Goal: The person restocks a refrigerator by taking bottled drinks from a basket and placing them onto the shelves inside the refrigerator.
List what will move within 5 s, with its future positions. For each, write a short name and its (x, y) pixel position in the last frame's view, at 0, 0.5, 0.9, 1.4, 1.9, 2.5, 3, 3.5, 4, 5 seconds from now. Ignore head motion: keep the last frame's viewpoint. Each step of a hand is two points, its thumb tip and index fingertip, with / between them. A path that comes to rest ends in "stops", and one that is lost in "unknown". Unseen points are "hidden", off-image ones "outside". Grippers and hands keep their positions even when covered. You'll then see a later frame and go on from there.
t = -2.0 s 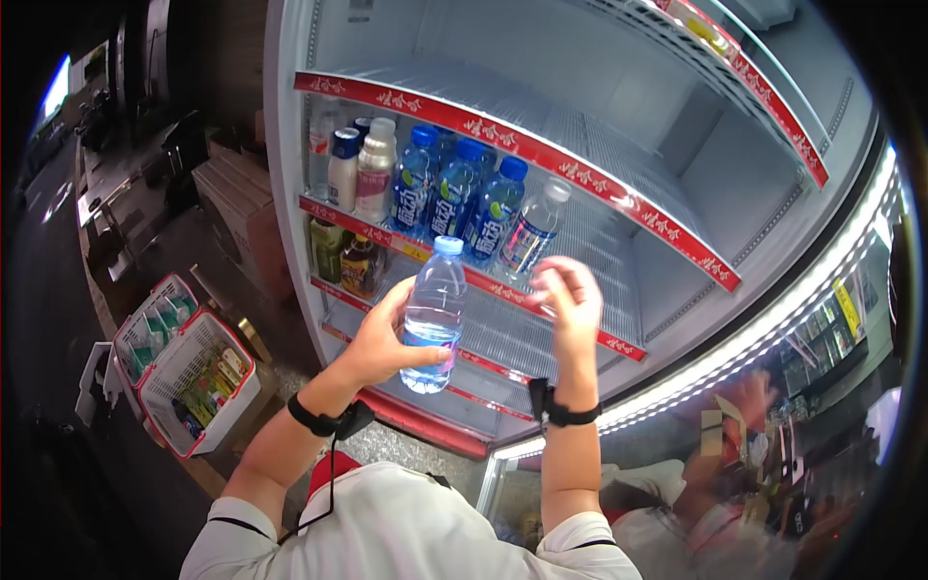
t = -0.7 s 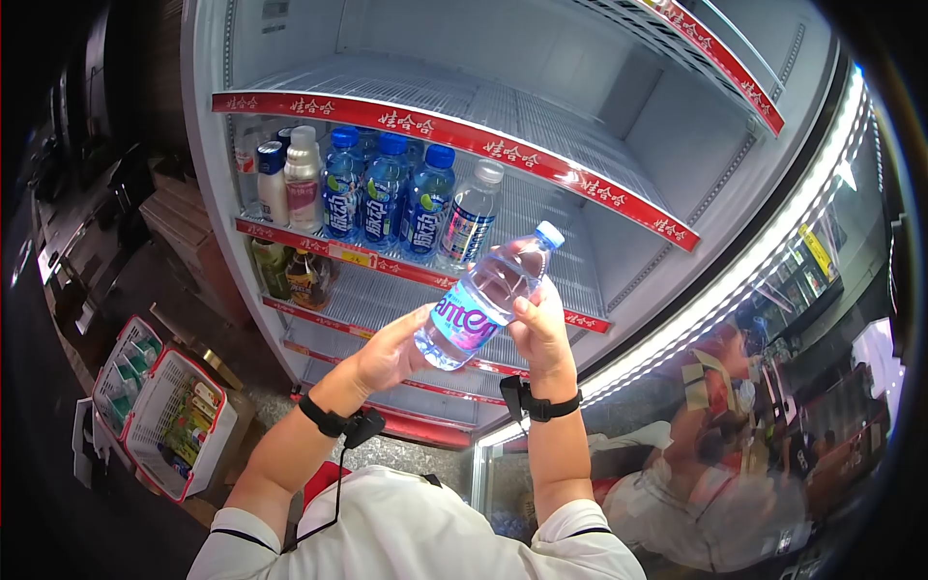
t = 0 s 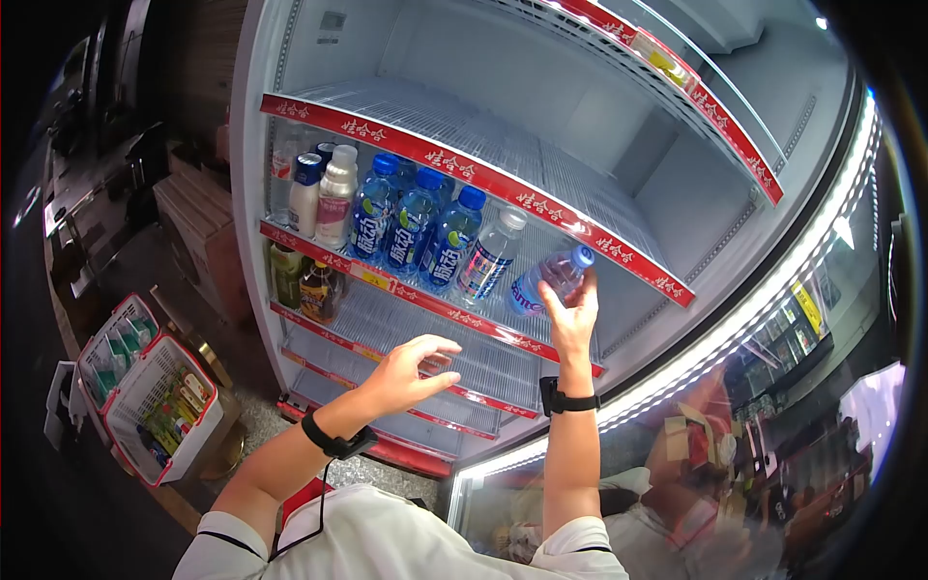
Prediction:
blue-capped water bottle: (550, 281) (528, 282) stops
red-capped water bottle: hidden hidden (179, 423) (179, 423) (179, 414) (334, 375) (594, 307) (552, 296) stops
left hand: (456, 379)/(457, 350) (386, 393)/(392, 378) (216, 409)/(221, 410) (179, 423)/(179, 439) (187, 414)/(187, 425) (328, 414)/(316, 364) (420, 419)/(422, 386) (399, 418)/(402, 391) (406, 428)/(411, 403) (386, 432)/(389, 410)
right hand: (543, 281)/(571, 257) (520, 285)/(544, 266) (445, 352)/(447, 337) (250, 379)/(254, 370) (230, 394)/(236, 385) (320, 399)/(330, 369) (570, 317)/(594, 304) (533, 323)/(553, 295) (535, 315)/(567, 287) (541, 309)/(560, 287)

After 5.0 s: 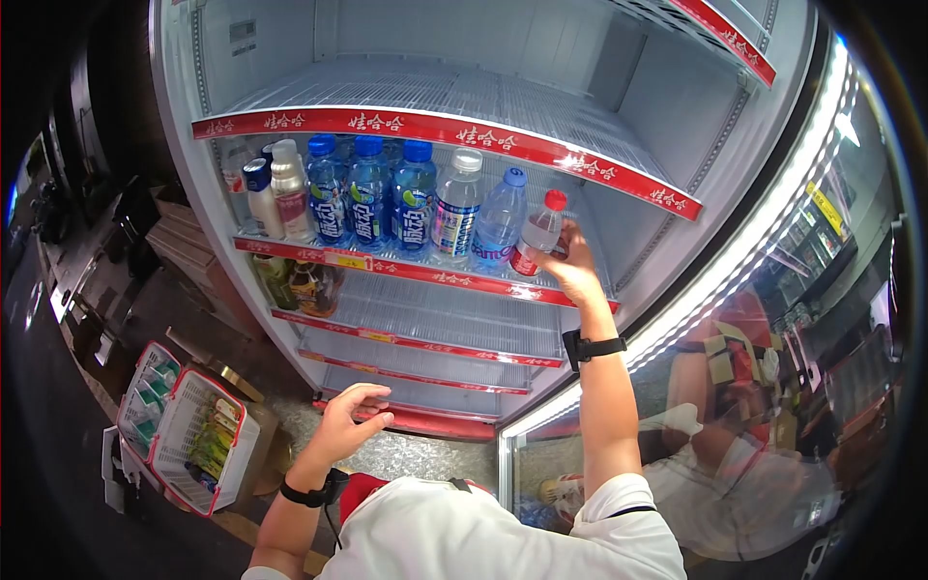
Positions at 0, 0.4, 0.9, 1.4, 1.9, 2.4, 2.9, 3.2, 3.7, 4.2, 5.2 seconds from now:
white-capped amber tea bottle: (225, 426) (225, 426) (225, 426) (225, 426) (225, 426) (225, 426) (225, 426) (225, 426) (225, 426) (212, 417) (179, 392)
white-capped amber tea bottle: (233, 410) (233, 410) (233, 410) (233, 410) (233, 410) (233, 410) (233, 410) (230, 409) (235, 413) (222, 426) (156, 418)
left hand: (389, 417)/(388, 393) (389, 420)/(390, 398) (386, 422)/(387, 400) (375, 423)/(374, 401) (259, 435)/(257, 427) (203, 445)/(206, 449) (195, 454)/(201, 460) (199, 458)/(205, 464) (207, 443)/(211, 448) (208, 438)/(205, 445) (139, 414)/(139, 406)
right hand: (529, 251)/(548, 223) (530, 249)/(545, 222) (533, 255)/(545, 226) (546, 256)/(571, 230) (332, 402)/(332, 384) (224, 426)/(224, 408) (210, 415)/(213, 398) (215, 417)/(212, 397) (221, 426)/(218, 401) (196, 427)/(204, 410) (171, 391)/(177, 376)

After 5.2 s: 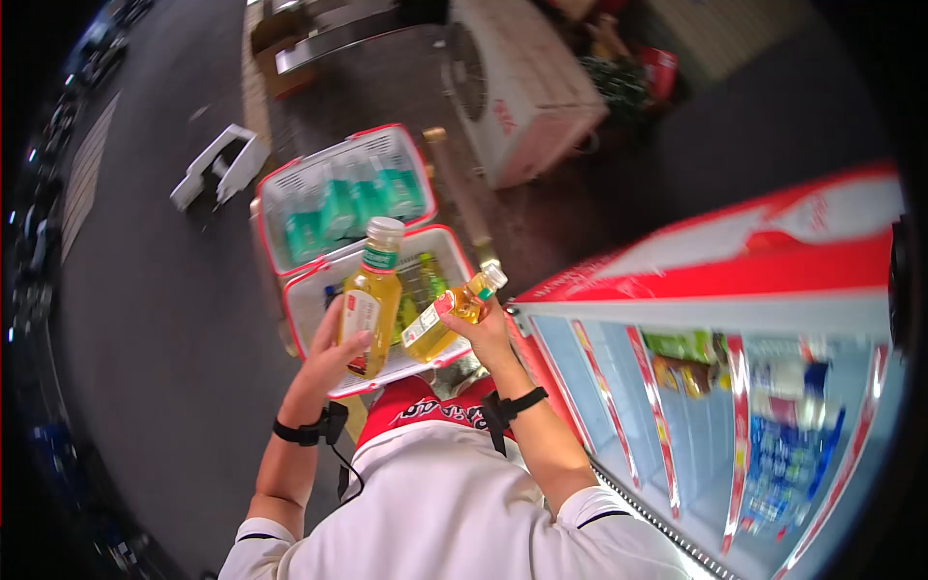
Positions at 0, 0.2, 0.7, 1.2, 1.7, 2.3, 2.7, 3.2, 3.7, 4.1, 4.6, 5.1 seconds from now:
white-capped amber tea bottle: (450, 315) (545, 379) (662, 569) outside (763, 532) stops
white-capped amber tea bottle: (370, 302) (445, 314) (659, 510) (688, 543) (705, 534) (704, 540) (707, 544) (731, 579) outside (773, 545) (781, 505) (782, 529)
left hand: (367, 333)/(361, 291) (441, 366)/(447, 311) (655, 540)/(661, 525) (682, 569)/(688, 547) (701, 556)/(705, 532) (697, 563)/(703, 537) (699, 564)/(704, 537) (706, 578)/(733, 552) outside/(710, 576) outside/(696, 573) (680, 576)/(693, 566) (678, 575)/(689, 564)
right hand: (445, 316)/(462, 288) (578, 375)/(567, 345) (673, 579)/(690, 558) outside (775, 527)/(780, 529) (747, 547)/(767, 532) (747, 540)/(767, 527) outside/(737, 575) (751, 570)/(757, 573) (773, 526)/(784, 526) (762, 503)/(778, 491) (772, 518)/(780, 510)

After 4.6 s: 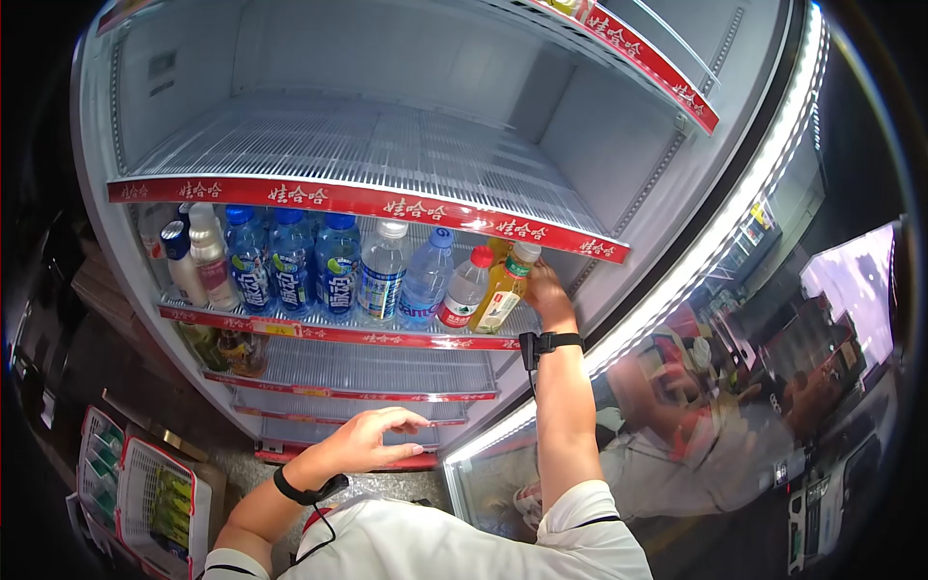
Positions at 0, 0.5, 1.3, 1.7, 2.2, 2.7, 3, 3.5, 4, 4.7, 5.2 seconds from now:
lime-capped green tea bottle: hidden hidden hidden (181, 486) (181, 486) (181, 486) (183, 484) (144, 521) (117, 532) (115, 444) (307, 456)
lime-capped green tea bottle: hidden hidden hidden (180, 503) (180, 503) (180, 503) (180, 503) (180, 503) (170, 497) (136, 443) (442, 445)
left hand: (419, 452)/(427, 426) (420, 454)/(427, 429) (410, 457)/(412, 433) (256, 486)/(249, 475) (191, 541)/(192, 539) (151, 549)/(154, 550) (159, 555)/(164, 556) (138, 516)/(145, 516) (112, 529)/(116, 525) (111, 462)/(124, 430) (296, 480)/(316, 441)
right hand: (510, 280)/(503, 253) (507, 268)/(510, 253) (555, 266)/(533, 259) (410, 403)/(406, 410) (226, 493)/(229, 491) (168, 497)/(174, 479) (182, 493)/(179, 469) (127, 494)/(149, 506) (170, 506)/(171, 487) (145, 458)/(144, 418) (409, 452)/(453, 406)

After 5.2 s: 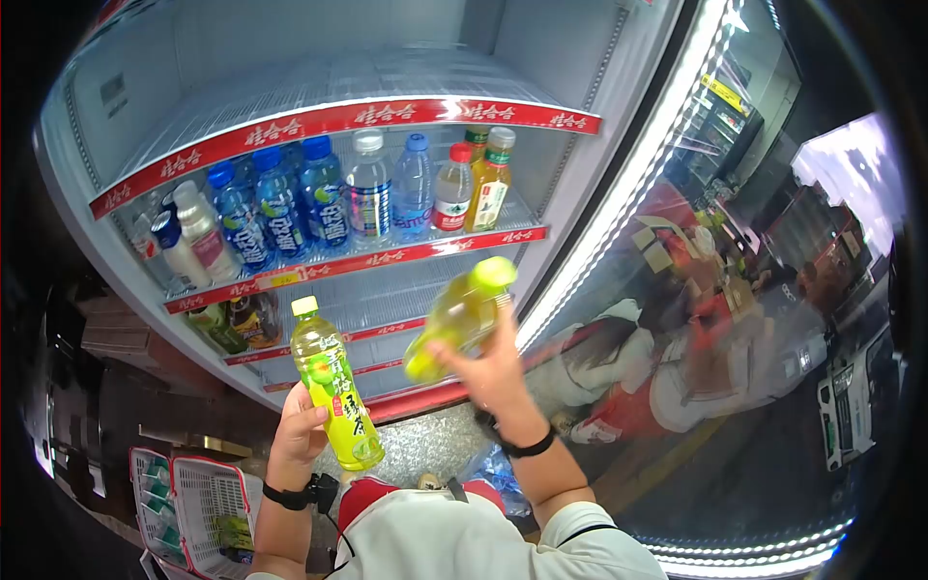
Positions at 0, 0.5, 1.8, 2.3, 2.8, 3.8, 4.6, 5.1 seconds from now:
lime-capped green tea bottle: (335, 386) (348, 340) (487, 259) (549, 184) (522, 178) hidden hidden hidden
lime-capped green tea bottle: (460, 320) (548, 171) (523, 148) hidden hidden hidden hidden hidden
lime-capped green tea bottle: (239, 523) (239, 523) (239, 523) (239, 523) (239, 523) (239, 523) (242, 523) (222, 568)
left hand: (328, 412)/(341, 370) (352, 367)/(356, 313) (496, 297)/(477, 239) (451, 352)/(454, 318) (408, 370)/(407, 346) (246, 546)/(245, 549) (229, 559)/(229, 563) (212, 561)/(217, 564)
right hand: (431, 346)/(464, 289) (526, 175)/(550, 156) (479, 285)/(489, 245) (540, 192)/(560, 170) (520, 182)/(528, 169) (297, 446)/(291, 432) (241, 532)/(235, 507) (223, 544)/(233, 537)

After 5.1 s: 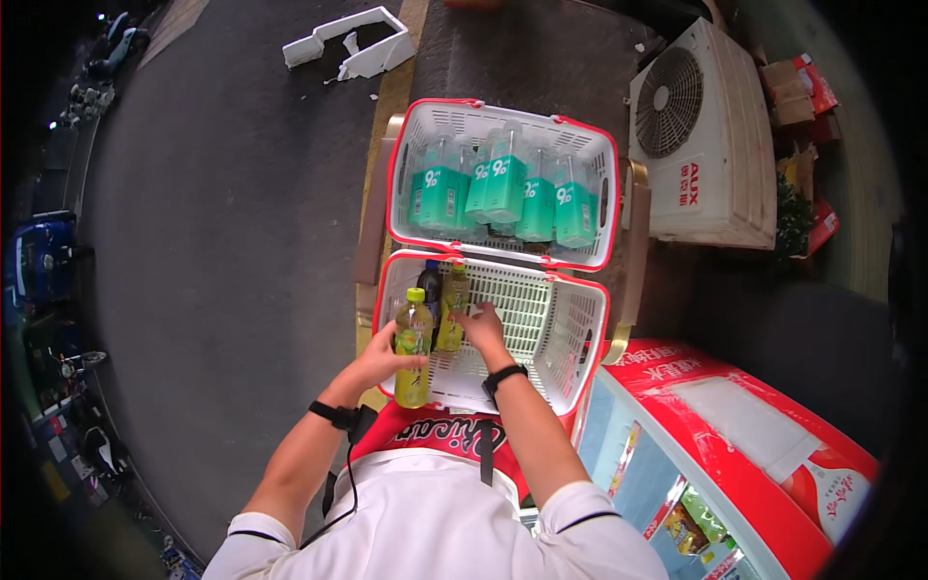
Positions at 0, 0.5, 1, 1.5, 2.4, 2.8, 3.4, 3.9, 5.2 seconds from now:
lime-capped green tea bottle: (413, 348) (397, 363) (613, 550) outside outside outside hidden hidden hidden
lime-capped green tea bottle: (452, 307) (484, 342) (616, 562) outside hidden hidden hidden hidden hidden
left hand: (427, 358)/(417, 331) (398, 372)/(408, 338) (602, 538)/(621, 515) outside outside outside unknown
right hand: (451, 309)/(460, 313) (480, 344)/(493, 336) (605, 571)/(623, 547) outside unknown

